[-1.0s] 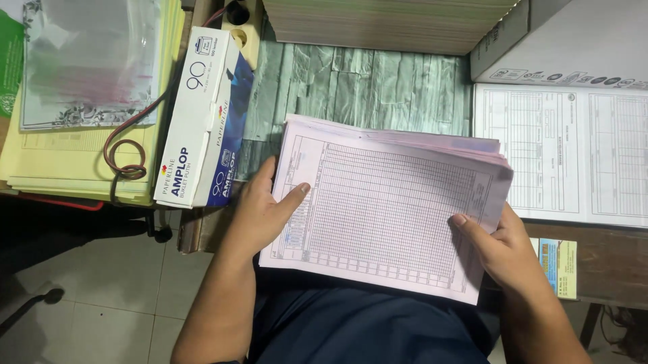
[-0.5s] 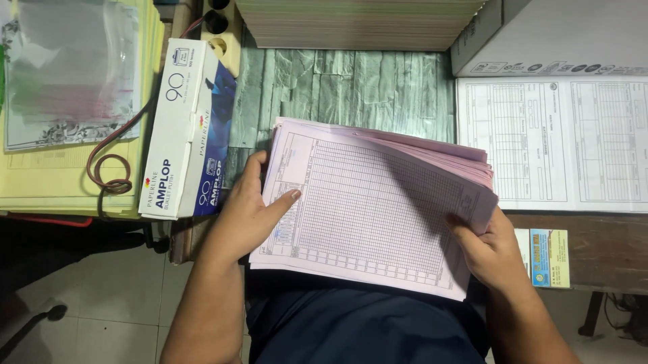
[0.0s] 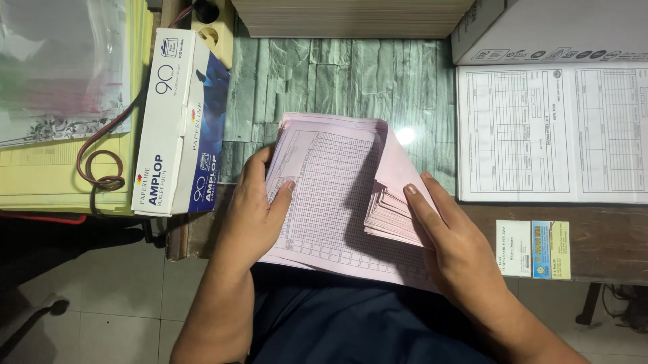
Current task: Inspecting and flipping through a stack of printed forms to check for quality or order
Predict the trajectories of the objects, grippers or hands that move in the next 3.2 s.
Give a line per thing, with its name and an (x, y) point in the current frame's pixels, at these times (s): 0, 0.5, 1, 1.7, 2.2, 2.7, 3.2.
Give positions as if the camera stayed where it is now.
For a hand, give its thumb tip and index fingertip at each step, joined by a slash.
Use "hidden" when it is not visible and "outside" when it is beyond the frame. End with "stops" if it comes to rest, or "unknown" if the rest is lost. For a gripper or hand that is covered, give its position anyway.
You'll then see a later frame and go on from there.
right hand: (438, 233)/(411, 190) (432, 232)/(403, 198) (434, 233)/(403, 197) (429, 229)/(403, 196) (441, 237)/(443, 177) (444, 215)/(458, 163) (437, 228)/(452, 175)

